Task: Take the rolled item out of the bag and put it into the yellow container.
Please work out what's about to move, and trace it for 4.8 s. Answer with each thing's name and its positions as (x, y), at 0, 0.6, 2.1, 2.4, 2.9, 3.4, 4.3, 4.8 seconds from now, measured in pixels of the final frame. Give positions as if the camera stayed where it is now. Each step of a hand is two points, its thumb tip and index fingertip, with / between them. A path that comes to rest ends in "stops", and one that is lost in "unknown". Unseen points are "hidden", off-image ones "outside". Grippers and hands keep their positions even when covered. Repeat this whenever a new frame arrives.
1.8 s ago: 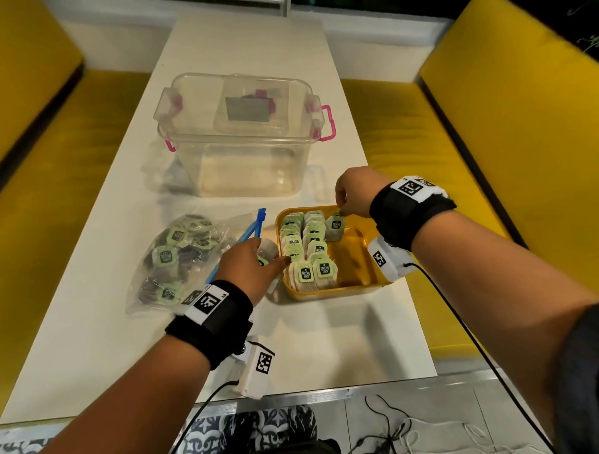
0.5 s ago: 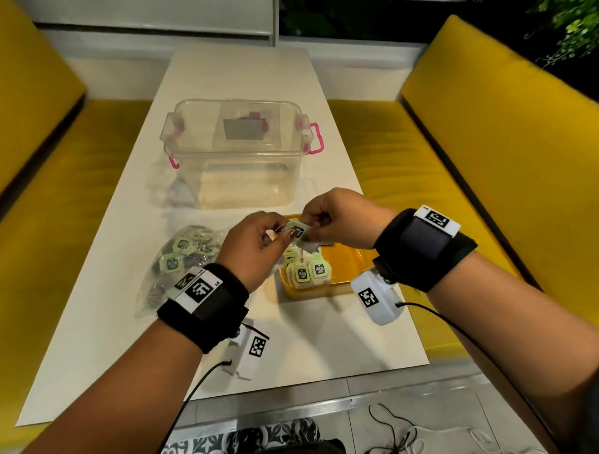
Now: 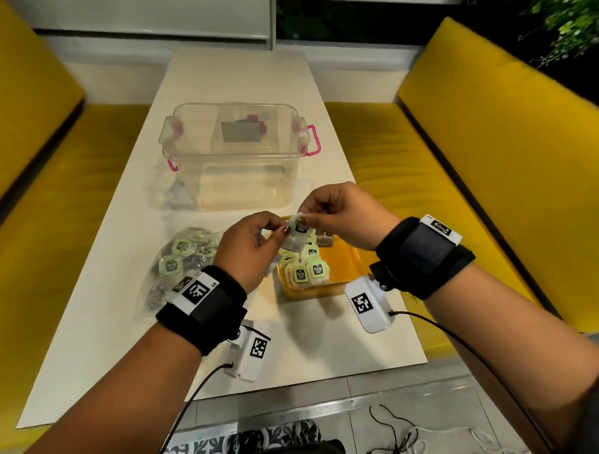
tea bag with green tag: (298, 232) (304, 226) (276, 249) (286, 239) (296, 241) (303, 236) (326, 245) (324, 243)
left hand: (286, 223)/(289, 227) (295, 239)/(288, 232) (265, 219)/(277, 217) (272, 217)/(276, 223) (291, 230)/(291, 224) (304, 250)/(303, 239) (282, 265)/(274, 249) (283, 266)/(273, 255)
right hand: (300, 219)/(300, 218) (318, 213)/(315, 211) (279, 250)/(285, 250) (299, 239)/(300, 238) (296, 235)/(295, 235) (308, 226)/(308, 223) (328, 232)/(327, 231) (316, 218)/(321, 217)

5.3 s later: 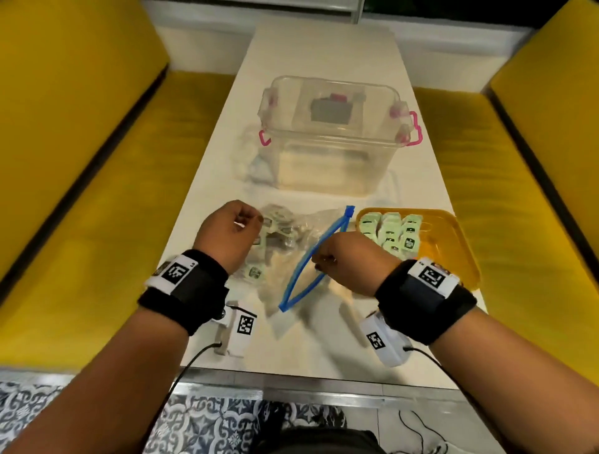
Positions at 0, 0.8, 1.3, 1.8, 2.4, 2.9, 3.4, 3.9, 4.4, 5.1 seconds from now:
clear zip bag with blue seal: (288, 248) (277, 241) (281, 245) (275, 244) (268, 237) (259, 233) stops
tea bag with green tag: hidden hidden hidden hidden (352, 232) (331, 210) (343, 212) (381, 213) (411, 216) (422, 260)
left hand: (258, 218)/(259, 218) (253, 252)/(251, 250) (251, 246)/(247, 246) (235, 238)/(237, 240) (227, 229)/(228, 229) (290, 156)/(316, 173) (318, 200)/(333, 189) (344, 219)/(357, 199) (394, 218)/(392, 210) (386, 236)/(389, 233)
right hand: (317, 261)/(316, 272) (275, 255)/(276, 256) (272, 250)/(269, 254) (293, 244)/(292, 240) (334, 229)/(343, 226) (320, 198)/(330, 185) (342, 200)/(346, 214) (389, 208)/(384, 205) (426, 212)/(424, 212) (428, 250)/(425, 247)

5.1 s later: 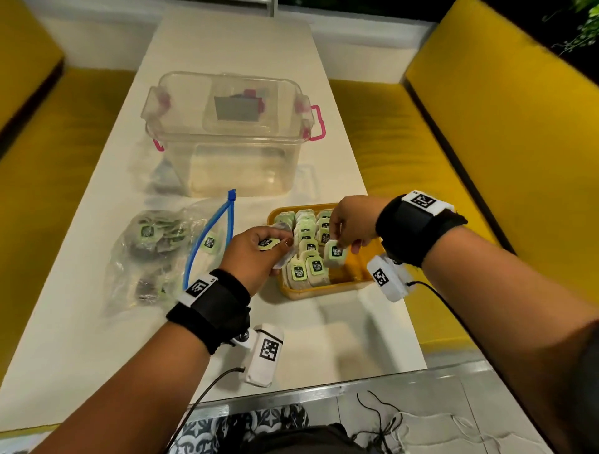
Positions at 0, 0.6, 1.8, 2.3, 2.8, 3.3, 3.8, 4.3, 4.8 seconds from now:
tea bag with green tag: (335, 254) (328, 246) (326, 245) (326, 245) (326, 245) (326, 245) (326, 245) hidden hidden
tea bag with green tag: hidden hidden (285, 210) (275, 217) (291, 211) (325, 220) (340, 260) (328, 252) (328, 252)
left hand: (290, 237)/(293, 234) (290, 238)/(292, 234) (270, 219)/(279, 221) (262, 215)/(266, 214) (283, 229)/(284, 220) (302, 241)/(300, 232) (295, 245)/(296, 238) (294, 245)/(296, 237) (265, 227)/(283, 225)
right hand: (337, 245)/(334, 241) (331, 235)/(334, 228) (294, 197)/(301, 202) (283, 191)/(285, 195) (297, 203)/(299, 201) (327, 211)/(328, 208) (341, 249)/(342, 248) (338, 244)/(334, 241) (295, 226)/(300, 226)

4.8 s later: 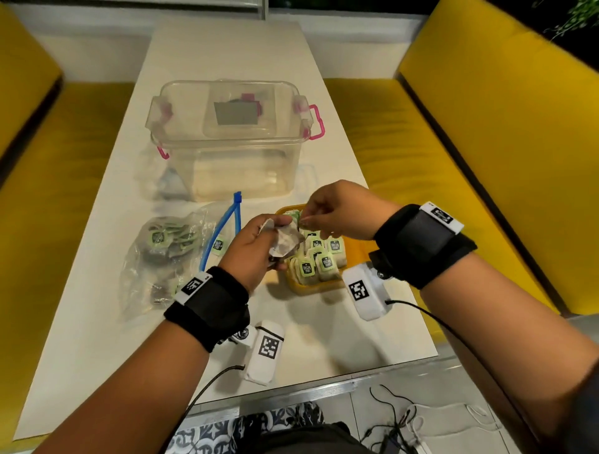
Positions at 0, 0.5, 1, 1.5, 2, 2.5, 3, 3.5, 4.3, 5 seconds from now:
tea bag with green tag: (288, 234) (262, 243) (287, 213) (299, 216) (297, 219) (358, 255) (346, 258) stops
tea bag with green tag: hidden hidden hidden hidden hidden hidden hidden hidden (290, 232) (308, 223)
left hand: (272, 226)/(290, 223) (264, 224)/(281, 218) (276, 209)/(294, 223) (298, 229)/(300, 222) (299, 228)/(299, 218) (298, 233)/(306, 229) (295, 237)/(305, 234) (284, 249)/(299, 231) (294, 250)/(307, 244) (298, 238)/(296, 231)
right hand: (301, 223)/(306, 223) (270, 245)/(274, 240) (300, 195)/(293, 198) (310, 193)/(304, 196) (307, 197)/(303, 198) (358, 237)/(358, 237) (351, 242)/(349, 243) (343, 225)/(346, 222) (301, 215)/(298, 215) (321, 210)/(311, 209)

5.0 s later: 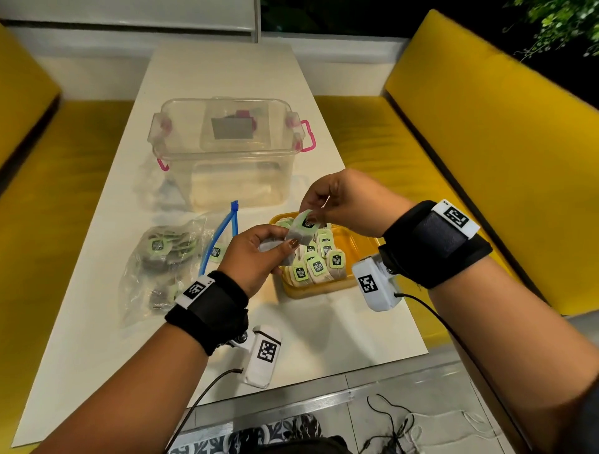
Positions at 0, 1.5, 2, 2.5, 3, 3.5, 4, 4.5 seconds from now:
tea bag with green tag: (301, 227) hidden hidden (277, 248) (300, 238) (294, 223) (292, 227) (317, 243)
tea bag with green tag: (271, 246) hidden hidden hidden (274, 255) (269, 237) (262, 237) (289, 254)
left hand: (292, 242)/(291, 235) (259, 223)/(289, 226) (252, 220)/(286, 226) (268, 235)/(283, 234) (298, 254)/(295, 248) (292, 227)/(288, 225) (284, 226)/(282, 226) (317, 253)/(313, 254)
right hand: (313, 214)/(304, 214) (276, 269)/(277, 261) (269, 266)/(278, 258) (286, 242)/(292, 247) (301, 224)/(297, 225) (309, 236)/(307, 233) (300, 232)/(302, 216) (319, 240)/(318, 234)

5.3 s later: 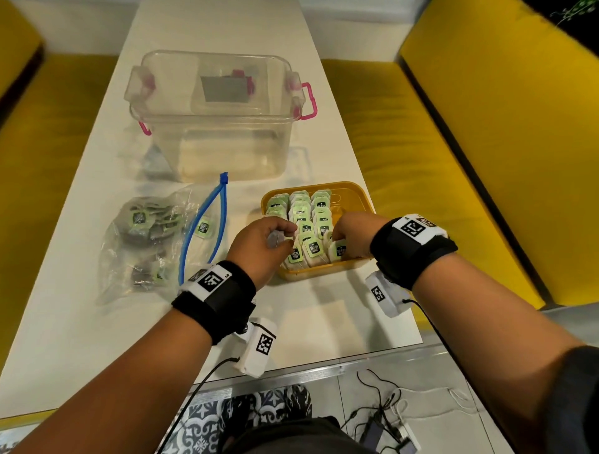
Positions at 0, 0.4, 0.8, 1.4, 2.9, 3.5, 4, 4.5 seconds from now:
tea bag with green tag: (276, 239) (276, 240) (275, 239) (272, 233) (281, 202) (290, 207) (303, 213) (336, 249)
left hand: (290, 242)/(297, 228) (291, 244)/(297, 230) (290, 242)/(296, 230) (265, 226)/(284, 201) (270, 222)/(269, 211) (283, 225)/(283, 211) (291, 234)/(289, 225) (276, 244)/(263, 231)
right hand: (343, 248)/(333, 240) (340, 243)/(334, 232) (338, 245)/(340, 230) (329, 223)/(330, 205) (289, 185)/(282, 188) (289, 188)/(290, 179) (305, 208)/(309, 206) (338, 249)/(335, 242)

